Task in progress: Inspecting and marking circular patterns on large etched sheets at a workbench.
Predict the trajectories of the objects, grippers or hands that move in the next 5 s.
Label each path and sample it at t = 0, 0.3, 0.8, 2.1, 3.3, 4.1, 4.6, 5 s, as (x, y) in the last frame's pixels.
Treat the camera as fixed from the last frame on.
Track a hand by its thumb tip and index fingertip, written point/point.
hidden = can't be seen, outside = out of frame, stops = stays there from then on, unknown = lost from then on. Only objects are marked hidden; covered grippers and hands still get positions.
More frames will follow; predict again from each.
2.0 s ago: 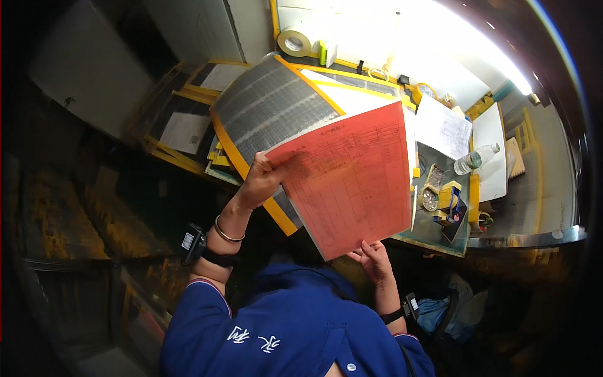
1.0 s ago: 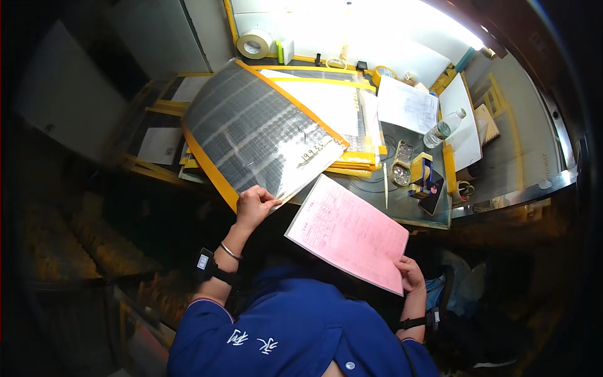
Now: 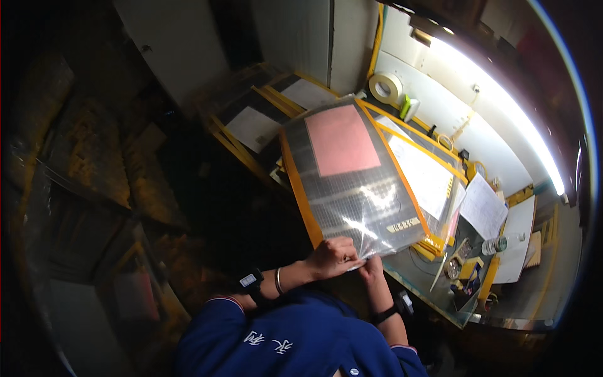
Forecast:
pink paper form: (341, 139) (336, 137) (318, 105) (252, 114) hidden hidden hidden (253, 114)
large yellow-edged sleeve with dark sheets: (356, 184) (328, 167) (289, 121) (245, 122) hidden hidden hidden hidden
left hand: (360, 261)/(352, 259) (307, 194)/(306, 195) (288, 145)/(285, 133) (261, 142)/(255, 136) (433, 230)/(433, 217) (426, 209)/(427, 204) (420, 219)/(422, 215) (453, 236)/(458, 233)
right hand: (366, 243)/(361, 239) (370, 243)/(369, 236) (332, 190)/(337, 184) (368, 318)/(370, 316) outside unknown

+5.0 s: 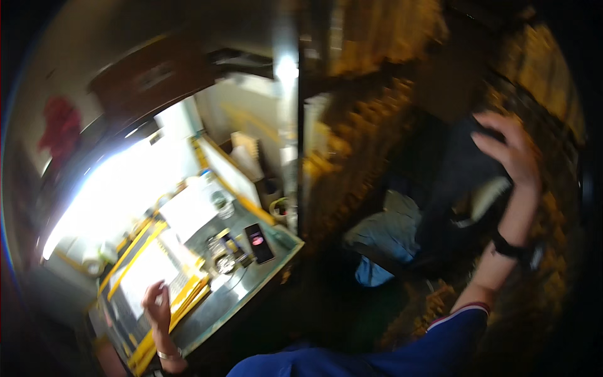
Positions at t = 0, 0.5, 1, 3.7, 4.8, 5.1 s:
black quilted vest: (462, 184) (307, 344) outside hidden hidden hidden
left hand: (166, 287)/(165, 282) outside/(168, 342) outside (117, 349)/(102, 327) (150, 360)/(144, 357) (144, 368)/(143, 367)
right hand: (489, 143)/(487, 122) outside outside/(147, 373) (242, 303)/(242, 297) outside/(165, 376) outside

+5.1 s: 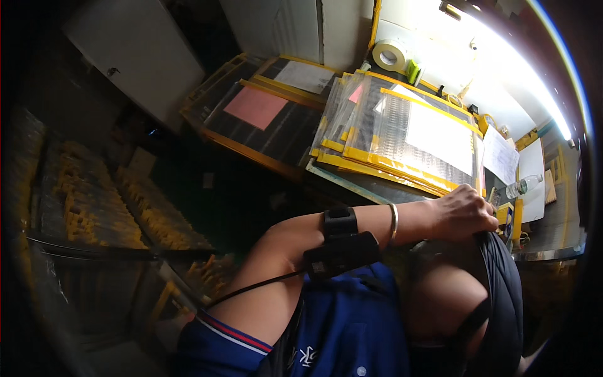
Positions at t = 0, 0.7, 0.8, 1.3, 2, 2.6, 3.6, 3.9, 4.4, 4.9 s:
left hand: (482, 233)/(483, 231) (330, 314)/(391, 289) (228, 307)/(287, 289) (244, 264)/(243, 271) (421, 270)/(424, 265) outside (426, 245)/(428, 246) (441, 209)/(441, 205) (462, 248)/(470, 237) (430, 220)/(432, 216)

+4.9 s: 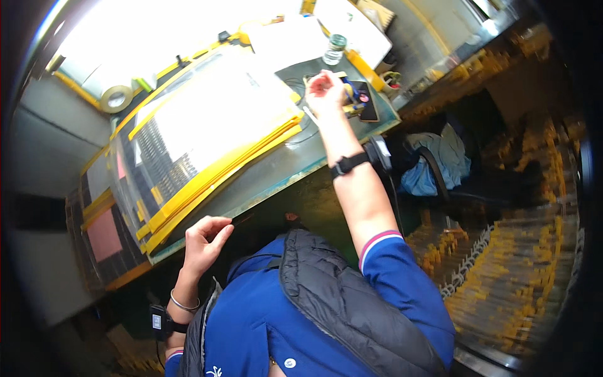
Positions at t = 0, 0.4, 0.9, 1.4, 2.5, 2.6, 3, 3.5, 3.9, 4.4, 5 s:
left hand: (234, 228)/(233, 221) (371, 240)/(380, 235) (348, 175)/(350, 172) (210, 187)/(204, 169) (286, 182)/(286, 179) (293, 185)/(292, 183) (309, 193)/(307, 192) (331, 199)/(328, 197) (210, 180)/(207, 174) (237, 158)/(222, 138) (228, 167)/(223, 157)
right hand: (326, 72)/(325, 75) (234, 128)/(235, 130) (220, 162)/(222, 161) (249, 154)/(248, 145) (181, 251)/(176, 243) (185, 256)/(178, 250) (185, 279)/(178, 276) (164, 237)/(155, 231) (289, 145)/(280, 129) (272, 130)/(268, 127) (307, 144)/(305, 139)

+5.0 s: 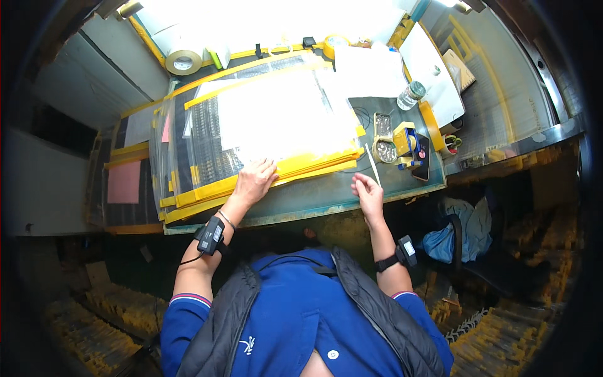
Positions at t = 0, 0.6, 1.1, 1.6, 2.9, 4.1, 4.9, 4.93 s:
smaller yellow-edged clear sleeve: (264, 123) (265, 132) (245, 150) (242, 153) (247, 168) (223, 172) stops
white paper form: (275, 111) (272, 116) (258, 148) (255, 157) (258, 163) (230, 156) stops
dark patterned etched sheets: (264, 124) (265, 134) (241, 156) (238, 157) (243, 173) (221, 177) stops
left hand: (275, 176)/(274, 166) (223, 222)/(221, 217) (281, 208)/(273, 202) (258, 224)/(249, 230) (269, 228)/(261, 233) (262, 186)/(260, 185) (266, 186)/(267, 183) (266, 185)/(267, 183)
right hand: (356, 181)/(355, 175) (346, 149)/(346, 152) (273, 246)/(274, 237) (344, 170)/(341, 153) (329, 179)/(326, 169) (283, 202)/(277, 185) (274, 195)/(275, 187) (274, 195)/(275, 188)

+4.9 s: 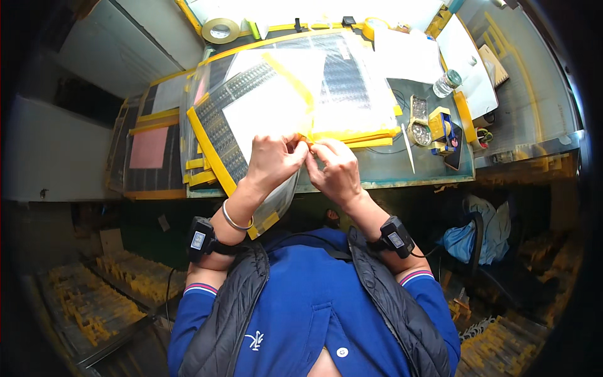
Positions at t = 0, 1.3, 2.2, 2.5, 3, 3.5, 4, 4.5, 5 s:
smaller yellow-edged clear sleeve: (256, 134) (267, 132) (286, 124) (283, 120) (255, 108) (243, 91) (256, 75) stops
white paper form: (267, 117) (276, 119) (307, 125) (328, 120) (459, 186) (391, 120) (304, 117) (296, 87) (348, 35)
dark patterned etched sheets: (253, 139) (264, 137) (282, 129) (300, 132) (432, 188) (358, 132) (287, 134) (297, 144) (299, 122)
left hand: (302, 145)/(303, 143) (335, 137)/(334, 130) (199, 126)/(191, 124) (151, 122)/(163, 124) (153, 112)/(160, 113) (188, 106)/(185, 103) (263, 140)/(237, 127) (232, 93)/(237, 93) (333, 189)/(341, 169)
right hand: (310, 155)/(311, 148) (314, 181)/(317, 163) (359, 166)/(356, 158) (392, 170)/(388, 165) (474, 251)/(470, 244) (437, 182)/(435, 167) (362, 132)/(356, 132) (355, 170)/(351, 159) (352, 158)/(348, 146)

